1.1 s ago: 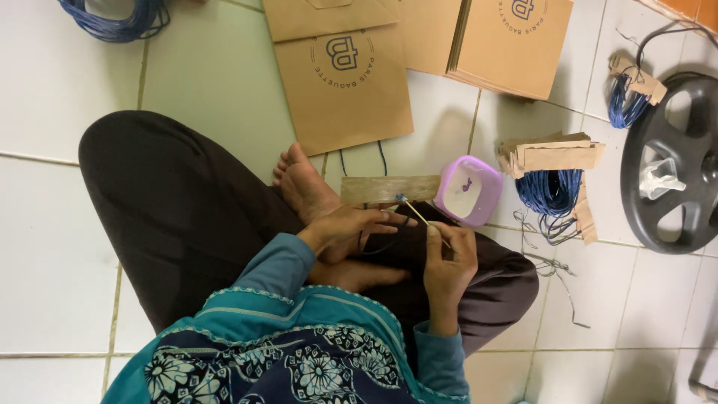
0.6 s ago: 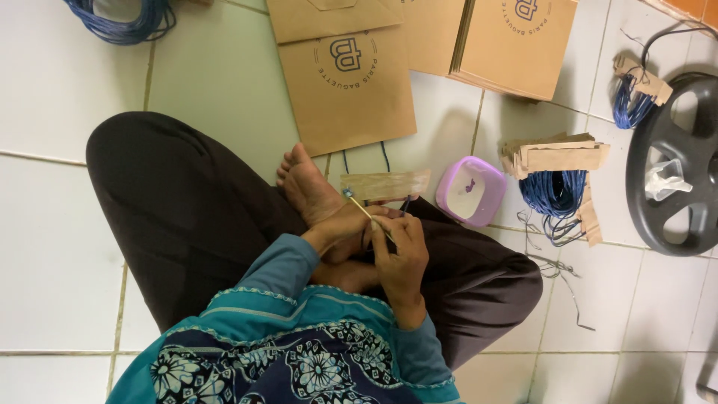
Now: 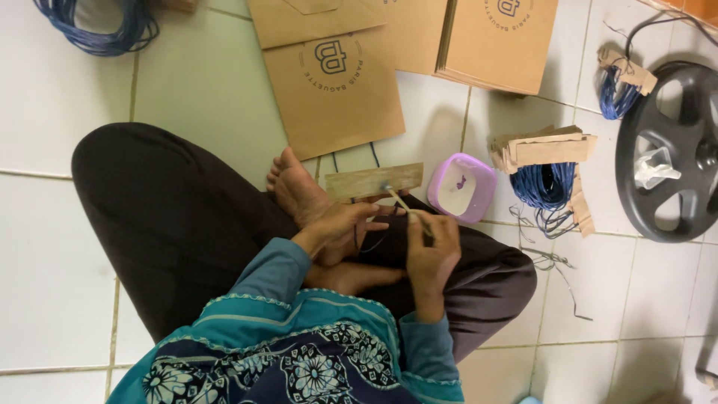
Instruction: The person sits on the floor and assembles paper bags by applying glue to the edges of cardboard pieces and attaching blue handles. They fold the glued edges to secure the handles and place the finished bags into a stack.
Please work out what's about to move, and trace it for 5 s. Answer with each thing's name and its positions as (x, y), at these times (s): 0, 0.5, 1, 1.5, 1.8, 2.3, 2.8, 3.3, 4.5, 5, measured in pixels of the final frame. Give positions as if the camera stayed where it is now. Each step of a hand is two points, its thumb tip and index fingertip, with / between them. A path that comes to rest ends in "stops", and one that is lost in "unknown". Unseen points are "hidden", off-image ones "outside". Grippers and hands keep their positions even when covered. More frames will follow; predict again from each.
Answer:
cardboard strip with blue handle: (375, 183) (373, 186) (473, 133) (436, 144) (378, 153) (363, 147) (361, 151) (362, 153) (351, 123) (342, 111)
thin glue applicator stick: (399, 201) (476, 203) (477, 204) (478, 206) (479, 206) (479, 206) (479, 206) (479, 206) hidden hidden
left hand: (390, 205)/(391, 199) (382, 214)/(404, 195) (329, 189)/(336, 175) (343, 138)/(343, 131) (348, 133)/(346, 128) (348, 139)/(349, 135) (347, 147)/(349, 136) (342, 152)/(351, 142) (326, 125)/(332, 121) (312, 119)/(315, 115)
right hand: (412, 216)/(414, 213) (483, 207)/(489, 206) (471, 170)/(463, 176) (456, 180)/(460, 181) (402, 181)/(407, 179) (381, 165)/(385, 164) (379, 160)/(384, 159) (378, 160)/(382, 161) (381, 120)/(376, 116) (375, 110)/(373, 107)

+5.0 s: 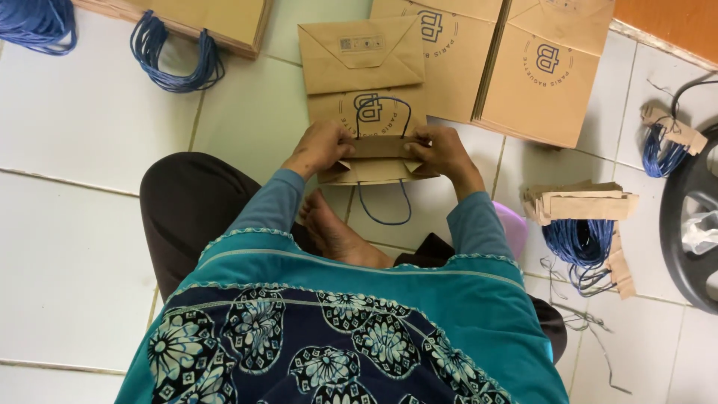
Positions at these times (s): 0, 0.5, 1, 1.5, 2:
cardboard strip with blue handle: (380, 146) (379, 148) (387, 200) (387, 179) (384, 156)
left hand: (351, 151)/(354, 147) (348, 154)/(354, 149) (353, 190)/(361, 184) (361, 204)/(363, 173) (351, 164)/(353, 162)
right hand: (411, 147)/(410, 144) (408, 149)/(409, 148) (411, 183)/(405, 178) (416, 171)/(414, 168) (417, 151)/(418, 150)

